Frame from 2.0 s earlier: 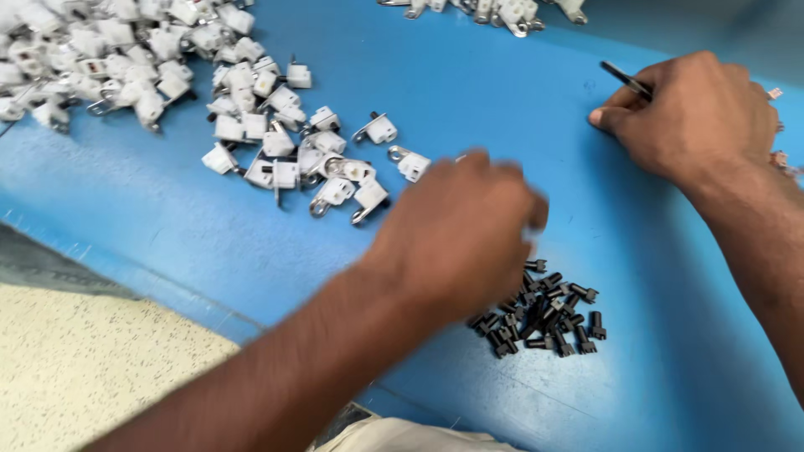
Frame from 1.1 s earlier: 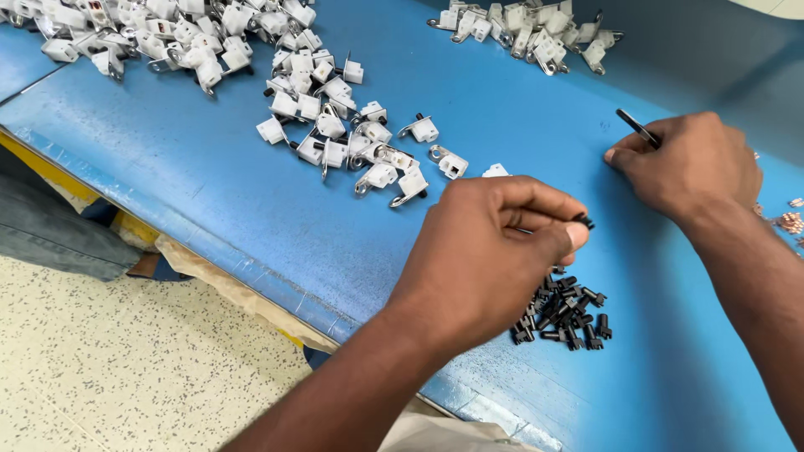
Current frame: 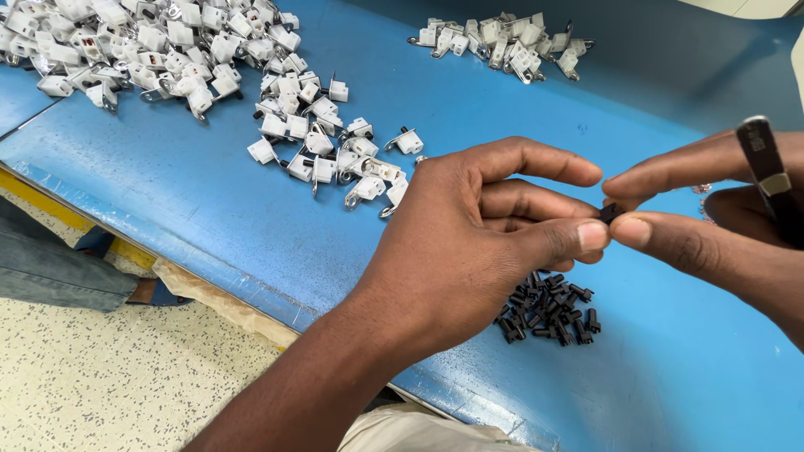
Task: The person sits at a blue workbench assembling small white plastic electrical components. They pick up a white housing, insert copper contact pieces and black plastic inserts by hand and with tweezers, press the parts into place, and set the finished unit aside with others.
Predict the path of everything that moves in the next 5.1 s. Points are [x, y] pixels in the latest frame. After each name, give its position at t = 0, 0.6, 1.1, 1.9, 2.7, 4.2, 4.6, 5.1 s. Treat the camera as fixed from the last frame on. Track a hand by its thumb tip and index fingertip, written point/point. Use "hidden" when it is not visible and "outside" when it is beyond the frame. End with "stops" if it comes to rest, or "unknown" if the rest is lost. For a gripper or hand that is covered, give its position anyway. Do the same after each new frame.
black tweezers: [773, 182] [711, 248] [695, 284] [720, 186] [744, 154] [704, 300] [701, 297] [623, 241]
black plastic insert: [611, 213] [595, 253] [622, 270] [607, 170] hidden hidden hidden hidden
white plastic housing: hidden hidden hidden [582, 194] [609, 228] [476, 184] hidden hidden
bunch of white housings: [374, 169] [374, 169] [374, 169] [374, 169] [374, 169] [369, 169] [373, 141] [370, 148]
left hand: [593, 234]/[581, 181] [584, 267]/[598, 210] [522, 73]/[501, 71] [598, 205]/[578, 202] [614, 247]/[596, 240] [479, 207]/[486, 196] [424, 154]/[421, 136] [362, 175]/[319, 116]
right hand: [625, 231]/[638, 200] [612, 267]/[617, 248] [625, 286]/[641, 275] [613, 179]/[629, 173] outside/[740, 131] [725, 279]/[702, 277] [708, 277]/[700, 277] [624, 250]/[643, 243]

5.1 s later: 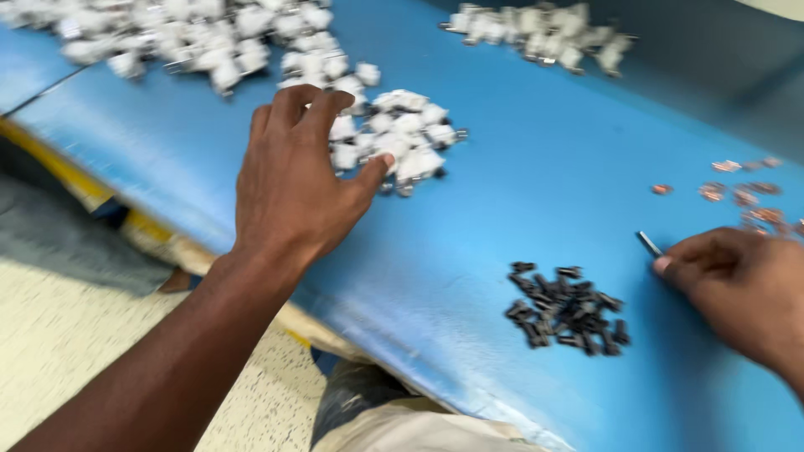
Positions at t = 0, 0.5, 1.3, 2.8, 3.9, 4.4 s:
black tweezers: [657, 252] [662, 274] stops
bunch of white housings: [396, 138] [402, 130] [413, 148] [440, 148] outside hidden
bunch of white housings: [320, 69] [320, 69] [320, 69] [320, 69] [320, 69] [336, 92]
left hand: [388, 166]/[347, 101] [391, 196]/[342, 121] [412, 208]/[359, 114] [448, 126]/[459, 120] outside [320, 152]/[304, 56]
right hand: [655, 261]/[675, 255] [441, 188]/[406, 74] [436, 204]/[404, 105] [457, 152]/[449, 117] outside [360, 155]/[402, 63]

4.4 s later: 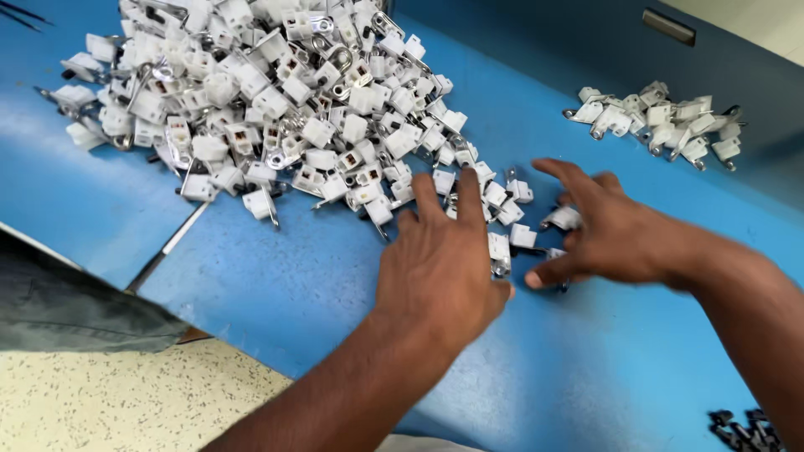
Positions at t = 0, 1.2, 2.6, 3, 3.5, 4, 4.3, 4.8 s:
bunch of white housings: [518, 239] [520, 215] outside hidden hidden hidden hidden hidden
left hand: [499, 300]/[456, 180] [542, 246]/[497, 183] outside [565, 324]/[578, 293] outside outside/[795, 451] outside/[747, 451] [744, 433]/[707, 412]
right hand: [518, 284]/[534, 166] [536, 241]/[520, 198] outside [673, 367]/[640, 349] outside [792, 321]/[793, 292] outside outside

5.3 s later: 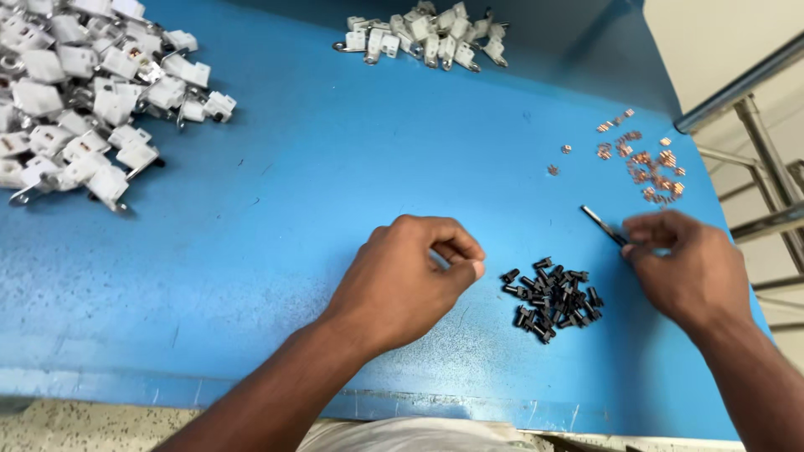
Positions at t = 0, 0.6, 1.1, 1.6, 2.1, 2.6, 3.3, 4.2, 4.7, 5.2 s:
black plastic insert: hidden hidden hidden hidden hidden hidden [542, 230] [598, 264] [553, 221] [553, 229]
bunch of white housings: [374, 38] [374, 38] [374, 38] [374, 38] [374, 38] [374, 38] [374, 38] [374, 38] [374, 38] [408, 101]
small copper contact: [553, 169] [553, 169] [553, 169] [478, 153] [497, 149] [554, 210] [581, 205] [622, 268] hidden hidden
left hand: [479, 269]/[476, 268] [437, 285]/[435, 279] [437, 274]/[434, 264] [454, 282]/[457, 274] [464, 288]/[468, 282] [533, 256]/[520, 235] [549, 234]/[540, 226] [614, 279]/[578, 262] [477, 139]/[456, 123] unknown
right hand: [630, 239]/[625, 226] [602, 198]/[598, 177] [513, 122]/[504, 103] [478, 152]/[479, 141] [505, 149]/[502, 131] [539, 206]/[529, 186] [573, 205]/[561, 196] [616, 268]/[595, 234] [561, 221]/[555, 206] [562, 235]/[553, 218]

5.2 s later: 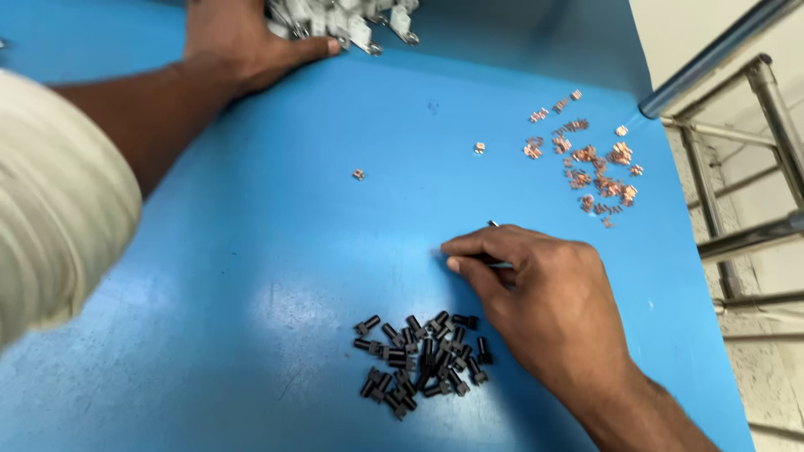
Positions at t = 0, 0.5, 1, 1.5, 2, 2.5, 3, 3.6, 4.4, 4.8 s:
black tweezers: hidden hidden hidden hidden hidden [548, 269] [660, 139] [626, 242] [593, 218] [525, 249]
black plastic insert: [446, 255] [449, 243] [452, 235] [453, 237] [413, 296] [430, 292] [450, 302] [469, 305] hidden hidden
bunch of white housings: [275, 100] [312, 186] [273, 216] stops
white plastic housing: hidden hidden [313, 281] [319, 312] [402, 353] [420, 345] [442, 367] [458, 383] [199, 284] [157, 283]
right hand: [456, 263]/[448, 240] [455, 252]/[451, 231] [462, 246]/[458, 230] [459, 249]/[455, 230] [438, 314]/[434, 263] [548, 241]/[561, 220] [628, 166]/[600, 185] [574, 255]/[594, 217] [584, 227]/[580, 226] [520, 256]/[517, 260]

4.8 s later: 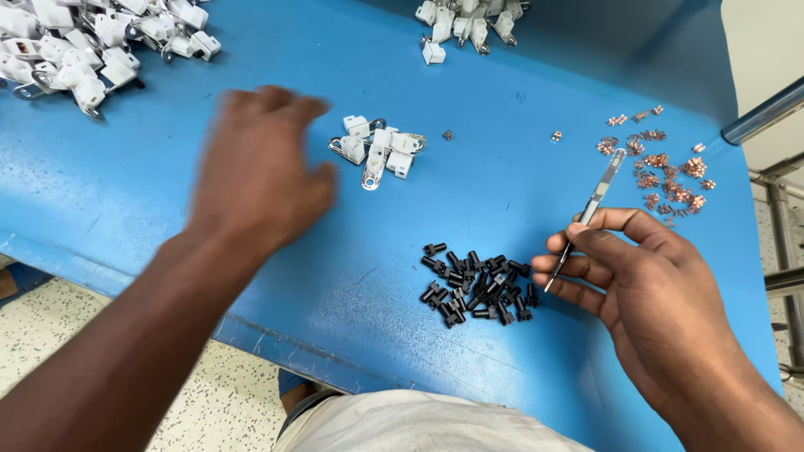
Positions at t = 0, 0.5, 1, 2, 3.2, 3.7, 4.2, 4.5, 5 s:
black tweezers: [585, 220] [509, 121] [539, 142] [617, 249] [657, 178] [659, 189] [638, 231] [630, 253] [717, 165]
bunch of white housings: [378, 147] [446, 184] [446, 174] [452, 148] stops
white plastic housing: [281, 178] [244, 169] stops
black plastic insert: hidden hidden hidden hidden [607, 256] [615, 258] [580, 256] [594, 265] [614, 195]
white plastic housing: hidden hidden hidden [477, 150] [477, 150] [477, 150] [477, 150] [472, 143] [547, 189]
small copper contact: [448, 134] [448, 134] [494, 173] [592, 257] [623, 256] [627, 267] hidden hidden hidden
left hand: [324, 177]/[315, 114] [463, 199]/[460, 165] [467, 182]/[465, 158] [526, 270]/[519, 265] [589, 258]/[593, 272] [594, 267]/[594, 275] [563, 262]/[547, 260] [482, 176]/[492, 131] [556, 208]/[539, 188]
right hand: [579, 225]/[575, 229] [515, 146]/[506, 143] [513, 173]/[523, 164] [584, 266]/[604, 254] [647, 226]/[628, 244] [642, 233]/[621, 250] [604, 281]/[594, 264] [601, 274]/[610, 266] [630, 198]/[624, 203]

